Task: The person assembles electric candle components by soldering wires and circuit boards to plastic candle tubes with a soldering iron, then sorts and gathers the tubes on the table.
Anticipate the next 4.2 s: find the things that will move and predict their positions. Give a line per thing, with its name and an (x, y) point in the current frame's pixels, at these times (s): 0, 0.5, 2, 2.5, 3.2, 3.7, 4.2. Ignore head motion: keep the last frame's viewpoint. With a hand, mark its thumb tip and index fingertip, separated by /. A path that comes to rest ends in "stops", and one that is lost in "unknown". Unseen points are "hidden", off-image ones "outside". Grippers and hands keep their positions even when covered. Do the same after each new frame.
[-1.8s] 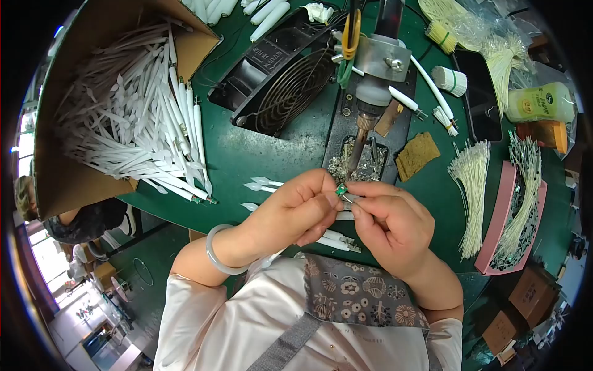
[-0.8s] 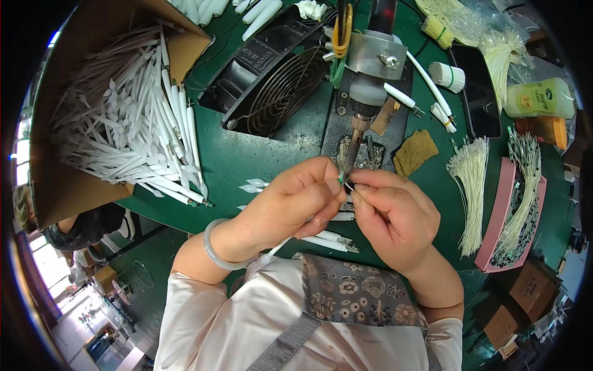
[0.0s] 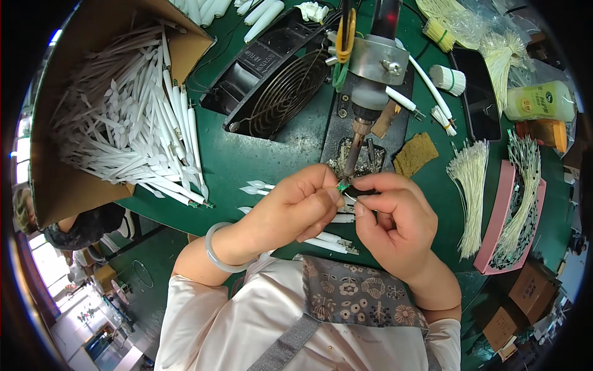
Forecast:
white candle tube with green circuit board: (342, 187) (342, 181) (347, 190) (346, 189) (345, 189) (343, 198) (293, 191)
thin solder wire: (351, 198) (350, 193) (353, 197) (352, 194) (353, 193) (371, 189) (371, 212)
left hand: (333, 195)/(332, 202) (333, 187)/(332, 198) (338, 190)/(333, 205) (337, 186)/(338, 202) (337, 182)/(336, 199) (336, 199)/(336, 206) (339, 231)/(336, 215)
right hand: (359, 206)/(368, 199) (356, 204)/(366, 198) (359, 202)/(366, 199) (358, 199)/(365, 196) (359, 195)/(363, 191) (372, 198)/(382, 190) (377, 220)/(378, 213)

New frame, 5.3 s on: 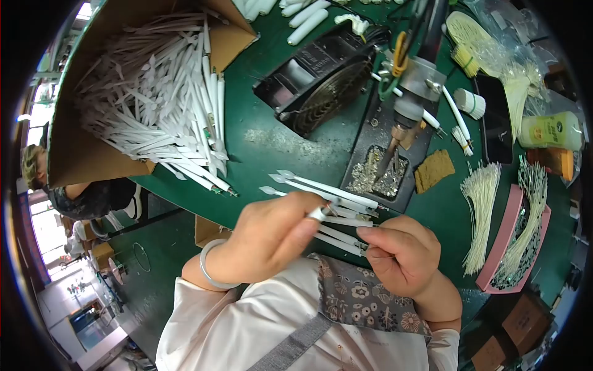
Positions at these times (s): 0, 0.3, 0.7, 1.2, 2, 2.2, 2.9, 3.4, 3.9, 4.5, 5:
white candle tube with green circuit board: (318, 214) (335, 233) (337, 230) (357, 223) (359, 225) (359, 223) (368, 191) (372, 186) (373, 180) (370, 187) (373, 191)
thin solder wire: (365, 251) (381, 254) (381, 248) (381, 247) (380, 249) (380, 243) (379, 209) (379, 197) stops
left hand: (312, 226)/(316, 206) (347, 245)/(339, 227) (350, 241)/(343, 227) (348, 228)/(347, 230) (350, 231)/(349, 233) (352, 229)/(349, 232) (361, 195)/(358, 205) (362, 190)/(362, 201) (365, 182)/(365, 194) (364, 191)/(359, 198) (364, 194)/(358, 201)
right hand: (362, 247)/(363, 229) (365, 244)/(367, 226) (368, 236)/(371, 219) (365, 234)/(373, 225) (364, 232)/(374, 229) (365, 228)/(378, 224) (380, 218)/(389, 206) (380, 206)/(392, 203) stops

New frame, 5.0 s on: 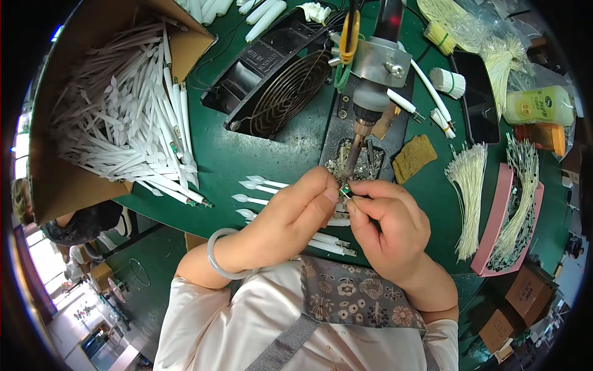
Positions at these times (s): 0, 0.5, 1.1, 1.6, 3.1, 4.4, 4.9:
white candle tube with green circuit board: (345, 190) (347, 191) (348, 189) (347, 187) (342, 204) hidden hidden
white candle tube with green circuit board: hidden hidden hidden hidden hidden (252, 229) (315, 234)
thin solder wire: (348, 198) (351, 198) (351, 198) (352, 195) (360, 228) (382, 267) (360, 263)
left hand: (334, 195)/(329, 202) (336, 190)/(333, 202) (335, 192)/(334, 199) (335, 190)/(332, 197) (337, 234)/(339, 209) (231, 246)/(258, 217) (311, 242)/(329, 234)
right hand: (353, 205)/(362, 201) (356, 204)/(365, 201) (357, 205)/(364, 201) (356, 203)/(365, 199) (358, 235)/(368, 232) (348, 245)/(350, 227) (344, 239)/(342, 229)

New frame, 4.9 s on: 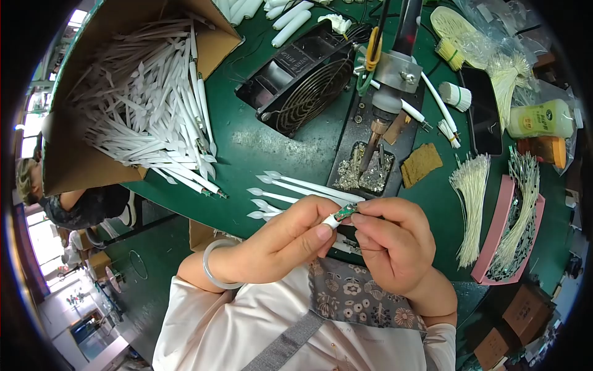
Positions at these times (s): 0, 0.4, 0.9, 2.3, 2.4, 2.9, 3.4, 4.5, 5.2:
white candle tube with green circuit board: (331, 221) (336, 214) (349, 212) (358, 174) (358, 174) (356, 178) (359, 182) (357, 182) (307, 182)
thin solder wire: (371, 249) (364, 244) hidden (363, 187) (363, 187) (365, 186) (362, 192) (369, 185) (349, 218)
left hand: (327, 227)/(343, 224) (327, 224)/(338, 219) (340, 218)/(345, 213) (347, 181)/(345, 192) (347, 182)/(346, 189) (347, 187)/(342, 190) (348, 192)/(341, 190) (347, 190)/(339, 190) (248, 140)/(233, 132)
right hand: (356, 228)/(357, 215) (354, 224)/(355, 214) (358, 220)/(363, 207) (366, 195)/(373, 192) unknown

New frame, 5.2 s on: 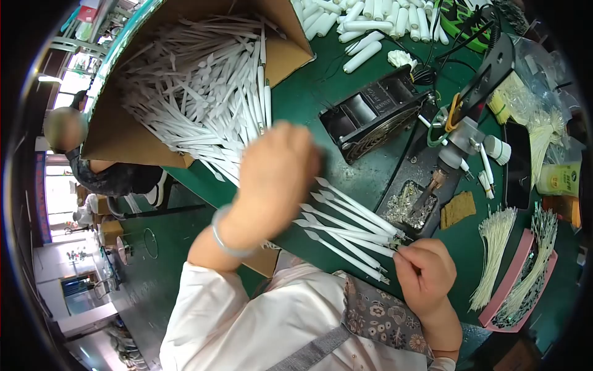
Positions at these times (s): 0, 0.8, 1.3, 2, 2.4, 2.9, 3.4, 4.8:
white candle tube with green circuit board: (268, 111) (342, 215) (384, 257) (385, 252) (400, 247) (400, 251) (403, 221) (415, 211)
thin solder wire: (394, 249) (405, 276) (408, 275) (407, 274) (406, 274) (415, 267) (400, 235) (410, 225)
left hand: (314, 158)/(303, 147) (328, 222)/(342, 208) (378, 264)/(384, 251) (378, 258)/(384, 248) (382, 251)/(380, 251) (383, 256)/(377, 254) (386, 227)/(385, 231) (401, 213)/(398, 226)
right hand: (394, 254)/(403, 249) (393, 267)/(397, 251) (396, 263)/(403, 248) (397, 265)/(402, 249) (392, 263)/(398, 252) (397, 257)/(407, 251) (403, 245)/(410, 241) (414, 233)/(418, 230)

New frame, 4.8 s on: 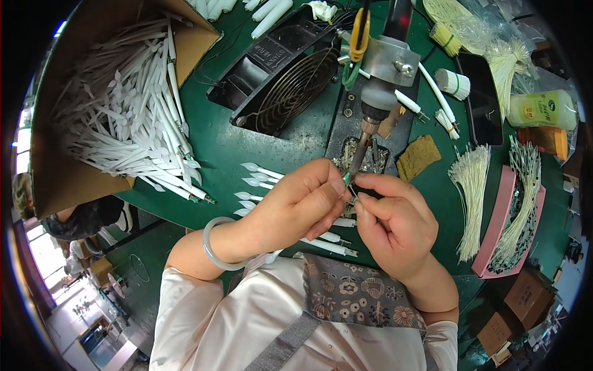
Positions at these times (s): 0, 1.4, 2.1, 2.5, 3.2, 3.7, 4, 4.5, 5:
left hand: (340, 181)/(340, 196) (340, 194)/(340, 199) (344, 194)/(337, 199) (344, 190)/(336, 194) (344, 187)/(337, 189) (340, 190)/(336, 196) (339, 189)/(334, 195) (341, 187)/(334, 192) (337, 195)/(333, 200)

